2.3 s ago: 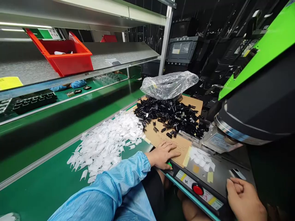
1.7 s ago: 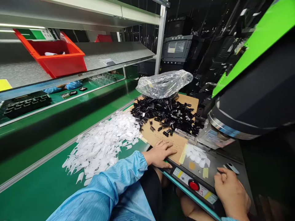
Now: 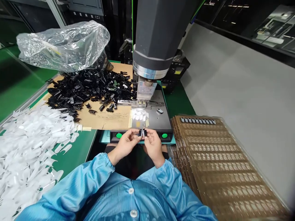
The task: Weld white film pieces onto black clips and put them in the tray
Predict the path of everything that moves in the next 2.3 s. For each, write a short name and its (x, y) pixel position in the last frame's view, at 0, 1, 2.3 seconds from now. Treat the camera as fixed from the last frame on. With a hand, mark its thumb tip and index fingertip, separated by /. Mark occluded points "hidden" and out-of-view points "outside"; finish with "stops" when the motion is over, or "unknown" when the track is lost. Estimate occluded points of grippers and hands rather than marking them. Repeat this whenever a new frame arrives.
black clip with white film: (140, 133) (139, 135) (142, 139)
right hand: (144, 136)/(145, 130) (149, 135)/(148, 128) (148, 139)/(147, 139)

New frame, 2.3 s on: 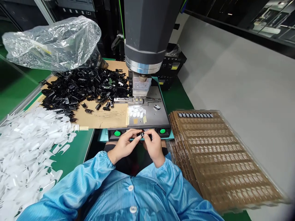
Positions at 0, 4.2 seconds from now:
left hand: (139, 138)/(142, 131) (104, 141)/(103, 137)
right hand: (145, 134)/(145, 134) (210, 105)/(210, 102)

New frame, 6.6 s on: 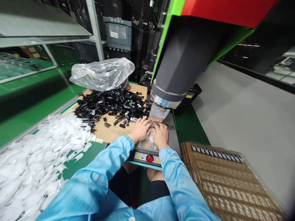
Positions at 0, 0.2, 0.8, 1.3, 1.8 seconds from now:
black plastic clip: hidden hidden (125, 121) (127, 122) (155, 125)
left hand: (151, 130)/(153, 124) (135, 127)/(136, 122) (124, 127)/(123, 127) (125, 130)/(125, 129) (137, 129)/(138, 127)
right hand: (154, 129)/(152, 122) (153, 128)/(152, 123) (127, 121)/(129, 121) (128, 124)/(129, 122) (155, 128)/(154, 124)

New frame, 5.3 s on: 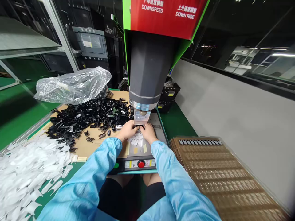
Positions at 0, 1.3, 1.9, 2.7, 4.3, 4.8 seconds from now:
black plastic clip: (137, 125) (134, 164) (134, 165) (140, 172) (225, 151) (220, 149)
black plastic clip: (142, 126) (138, 166) (141, 167) (146, 176) (225, 150) (221, 151)
left hand: (139, 127)/(140, 124) (137, 168)/(136, 161) (133, 162)/(137, 158) (136, 169)/(135, 167) unknown
right hand: (141, 127)/(141, 125) (138, 166)/(140, 158) (145, 164)/(144, 155) (135, 175)/(137, 166) (224, 153)/(229, 151) (220, 152)/(222, 149)

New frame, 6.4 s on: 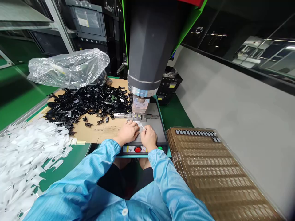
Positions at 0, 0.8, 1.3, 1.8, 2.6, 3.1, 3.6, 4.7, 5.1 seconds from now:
black plastic clip: hidden hidden hidden hidden hidden (111, 123) (134, 116) (138, 115) hidden
black plastic clip: hidden hidden hidden hidden (106, 118) (126, 121) (142, 115) (143, 115) hidden
left hand: (139, 132)/(139, 130) (139, 130)/(138, 131) (136, 116)/(136, 118) (137, 122)/(138, 117) (102, 121)/(103, 117) (111, 125)/(110, 125) (134, 117)/(135, 115) (113, 147)/(120, 132) (112, 147)/(120, 132)
right hand: (145, 130)/(143, 130) (147, 128)/(143, 126) (143, 119)/(140, 116) (140, 121)/(139, 114) (108, 118)/(105, 117) (124, 123)/(124, 122) (144, 117)/(141, 114) (162, 148)/(158, 139) (163, 148)/(158, 138)

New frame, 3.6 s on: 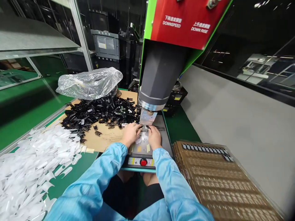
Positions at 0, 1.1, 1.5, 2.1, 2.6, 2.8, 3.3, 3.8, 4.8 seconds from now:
black plastic clip: (140, 127) (144, 126) hidden hidden hidden hidden (141, 128) (139, 143) (137, 161)
black plastic clip: (148, 127) (149, 127) hidden hidden hidden hidden (147, 129) (146, 145) (143, 160)
left hand: (141, 128)/(141, 127) (119, 158)/(126, 142) (118, 158)/(126, 143) (129, 153)/(130, 141) (136, 144)/(136, 140) (134, 131)/(132, 137) (143, 129)/(143, 122) (141, 146)/(140, 141) (139, 164)/(137, 159)
right hand: (150, 129)/(148, 126) (168, 164)/(164, 153) (169, 164)/(163, 152) (157, 150)/(154, 143) (155, 144)/(151, 138) (156, 135)/(154, 132) (146, 128)/(149, 123) (145, 147)/(146, 141) (143, 162)/(145, 155)

